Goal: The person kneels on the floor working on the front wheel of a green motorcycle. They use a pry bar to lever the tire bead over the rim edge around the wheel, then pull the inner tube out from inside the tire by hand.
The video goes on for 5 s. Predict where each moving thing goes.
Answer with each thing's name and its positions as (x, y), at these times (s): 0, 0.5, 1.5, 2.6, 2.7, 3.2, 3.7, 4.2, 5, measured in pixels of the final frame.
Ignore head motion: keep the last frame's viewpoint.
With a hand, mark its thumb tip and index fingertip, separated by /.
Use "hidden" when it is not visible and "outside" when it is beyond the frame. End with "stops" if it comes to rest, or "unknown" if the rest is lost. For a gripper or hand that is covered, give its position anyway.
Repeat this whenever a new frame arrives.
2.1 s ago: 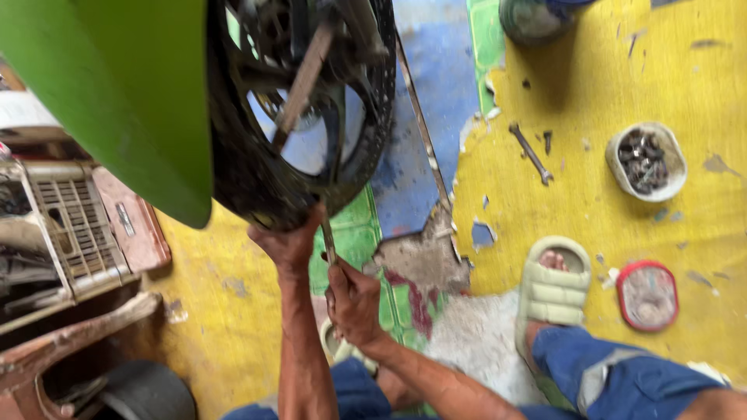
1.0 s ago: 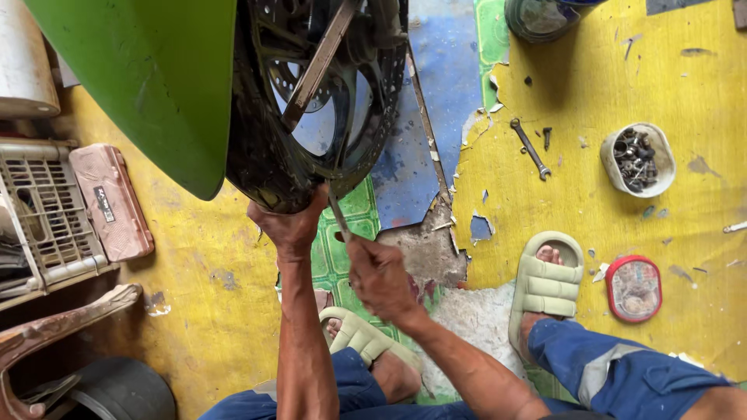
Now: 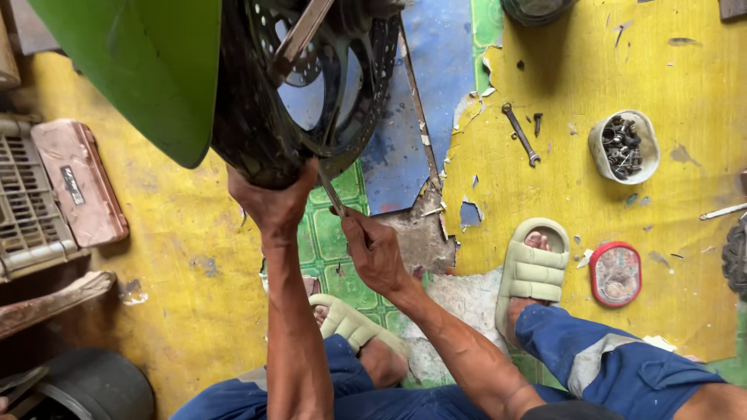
steel pry bar: (341, 210) (324, 212) (326, 213) (337, 206) (340, 199) (346, 202) (328, 214) (325, 211) (351, 195)
black motorcycle wheel with tire: (306, 58) (298, 55) (299, 60) (294, 56) (289, 53) (285, 53) (280, 57) (278, 56) (286, 59)
left hand: (310, 159)/(260, 137) (303, 159)/(258, 141) (310, 162)/(280, 156) (304, 166)/(269, 149) (303, 167)/(260, 147) (291, 167)/(241, 139) (309, 174)/(266, 154) (309, 174)/(287, 164) (311, 174)/(278, 152)
right hand: (348, 221)/(337, 209) (327, 228)/(319, 212) (333, 224)/(324, 205) (341, 217)/(331, 204) (351, 210)/(340, 199) (359, 211)/(350, 203) (334, 224)/(326, 214) (325, 220)/(318, 212) (353, 199)/(349, 199)

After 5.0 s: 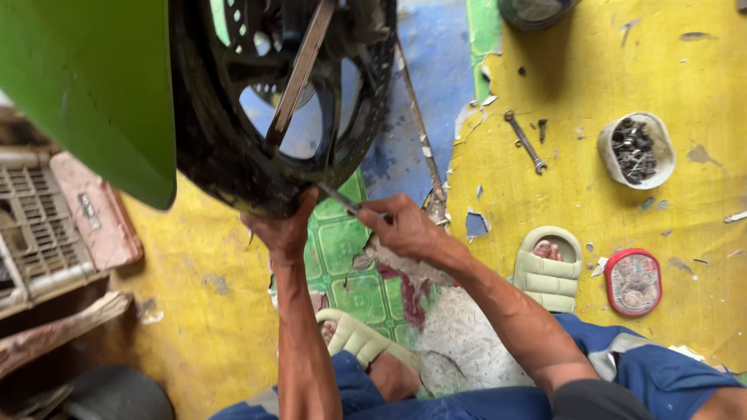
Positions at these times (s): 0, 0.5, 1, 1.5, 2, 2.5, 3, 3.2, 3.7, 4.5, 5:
steel pry bar: (355, 209) (342, 213) (369, 226) (363, 234) (387, 203) (341, 229) (316, 234) (329, 229) (362, 225) (409, 171) (393, 138)
flat rusty tire lever: (301, 70) (301, 70) (301, 70) (295, 35) (282, 43) (287, 49) (285, 44) (283, 49) (285, 39) (290, 39) (294, 45)
black motorcycle wheel with tire: (284, 79) (270, 76) (288, 79) (271, 66) (242, 55) (245, 62) (244, 53) (244, 55) (247, 59) (253, 59) (256, 65)
left hand: (314, 191)/(281, 171) (307, 184)/(283, 173) (323, 187)/(244, 184) (298, 77)/(250, 34) (281, 82)/(245, 86) (289, 90)/(245, 96) (290, 87)/(252, 92) (290, 85)/(251, 89) (293, 80)/(258, 90) (303, 88)/(271, 95) (305, 95)/(279, 107)
right hand: (356, 214)/(353, 213) (345, 217)/(341, 217) (392, 264)/(387, 223) (389, 265)/(387, 252) (411, 181)/(420, 207) (358, 249)/(352, 222) (320, 261)/(321, 237) (339, 248)/(339, 227) (387, 240)/(389, 215) (482, 70)/(448, 98) (456, 4)/(435, 32)

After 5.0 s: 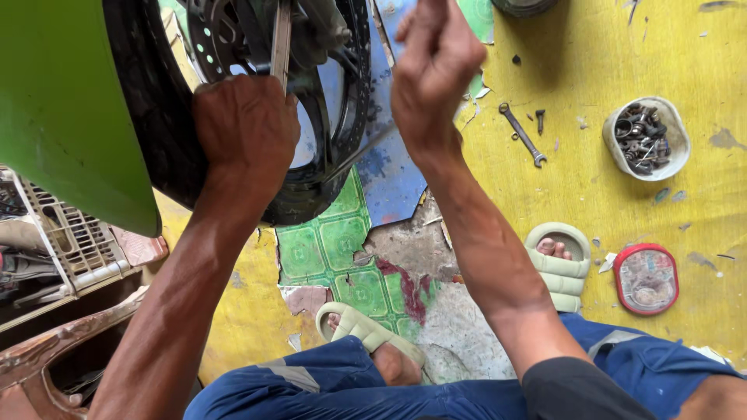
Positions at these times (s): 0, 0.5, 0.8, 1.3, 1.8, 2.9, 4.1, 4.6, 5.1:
steel pry bar: (373, 141) (357, 133) (351, 130) (341, 156) (355, 169) (346, 216) (345, 219) (357, 206) (358, 208)
flat rusty tire lever: (280, 52) (283, 78) (280, 65) (276, 59) (273, 55) (253, 77) stops
black motorcycle wheel with tire: (245, 76) (249, 85) (257, 79) (256, 74) (257, 61) (259, 80) (274, 80) (299, 71) (293, 75)
left hand: (295, 101)/(271, 114) (297, 120)/(262, 127) (293, 109)/(268, 120) (290, 105)/(263, 109) (276, 90)/(249, 77) (317, 191)/(277, 169) (313, 188)/(287, 180) (329, 185)/(307, 175) (323, 183)/(299, 172)

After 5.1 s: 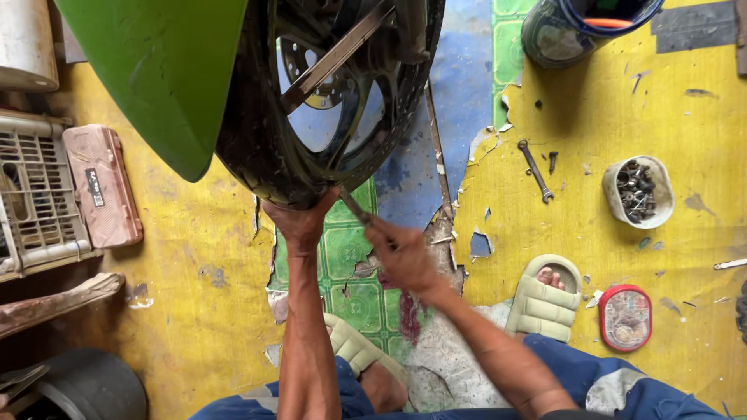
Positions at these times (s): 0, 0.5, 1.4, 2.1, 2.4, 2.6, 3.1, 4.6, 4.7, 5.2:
steel pry bar: (365, 218) (366, 217) (368, 224) (394, 215) (415, 209) (426, 202) (387, 129) (373, 214) (370, 221) (344, 223)
flat rusty tire lever: (337, 56) (337, 56) (337, 56) (327, 39) (330, 41) (328, 44) (326, 45) (306, 14) stops
black motorcycle wheel with tire: (330, 76) (339, 77) (341, 72) (297, 62) (295, 67) (294, 72) (306, 67) (294, 69) (293, 71) (301, 74)
left hand: (336, 187)/(313, 172) (346, 186)/(320, 170) (389, 171)/(335, 160) (330, 71)/(289, 47) (332, 76)/(291, 47) (329, 75)/(289, 44) (331, 86)/(288, 74) (329, 196)/(276, 173) (322, 196)/(261, 175) (321, 191)/(302, 179)
right hand: (370, 227)/(366, 212) (371, 226)/(368, 223) (391, 263)/(397, 254) (420, 214)/(432, 234) (449, 192)/(450, 213) (455, 159)/(460, 196) (459, 24)/(447, 53) (379, 213)/(364, 225) (372, 225)/(358, 226) (351, 234)/(348, 225)

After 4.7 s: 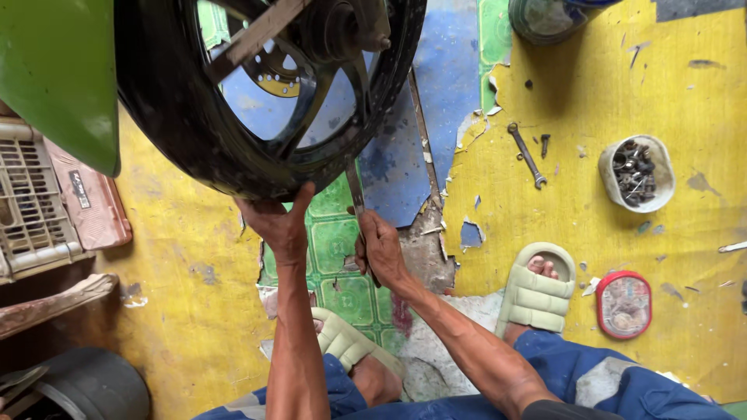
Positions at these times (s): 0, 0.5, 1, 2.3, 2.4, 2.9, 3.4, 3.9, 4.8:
steel pry bar: (361, 212) (334, 216) (342, 210) (324, 220) (324, 218) (352, 188) (327, 209) (325, 217) (322, 217)
black motorcycle wheel with tire: (271, 61) (279, 63) (292, 65) (262, 56) (269, 54) (280, 62) (273, 60) (292, 63) (306, 58)
left hand: (309, 189)/(245, 170) (308, 184)/(288, 173) (320, 188)/(289, 169) (298, 180)/(275, 169) (297, 178)/(277, 168) (304, 181)/(275, 165) (298, 179)/(277, 168) (306, 181)/(288, 172) (310, 181)/(289, 170)
right hand: (363, 217)/(349, 218) (341, 227)/(338, 218) (345, 218)/(343, 206) (330, 236)/(329, 209) (330, 236)/(329, 208) (374, 201)/(356, 184) (334, 224)/(329, 200) (330, 236)/(326, 210) (324, 235)/(322, 208)

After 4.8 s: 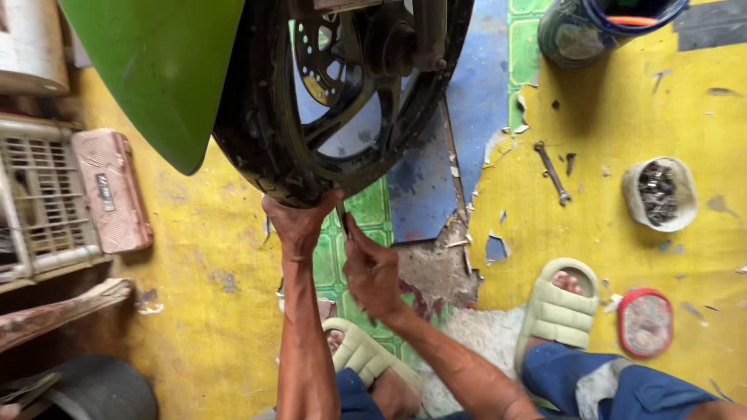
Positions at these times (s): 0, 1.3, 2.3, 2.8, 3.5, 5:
steel pry bar: (345, 228) (375, 205) (355, 228) (327, 229) (343, 221) (364, 239)
black motorcycle wheel with tire: (341, 72) (344, 61) (326, 69) (324, 67) (348, 68) (310, 60)
left hand: (337, 191)/(316, 179) (343, 184)/(313, 165) (328, 192)/(308, 176) (326, 186)/(309, 177) (341, 184)/(314, 165) (341, 121)/(310, 94)
right hand: (347, 245)/(345, 218) (382, 212)/(369, 191) (366, 240)/(360, 216) (327, 246)/(323, 222) (341, 230)/(334, 213) (391, 266)/(391, 267)

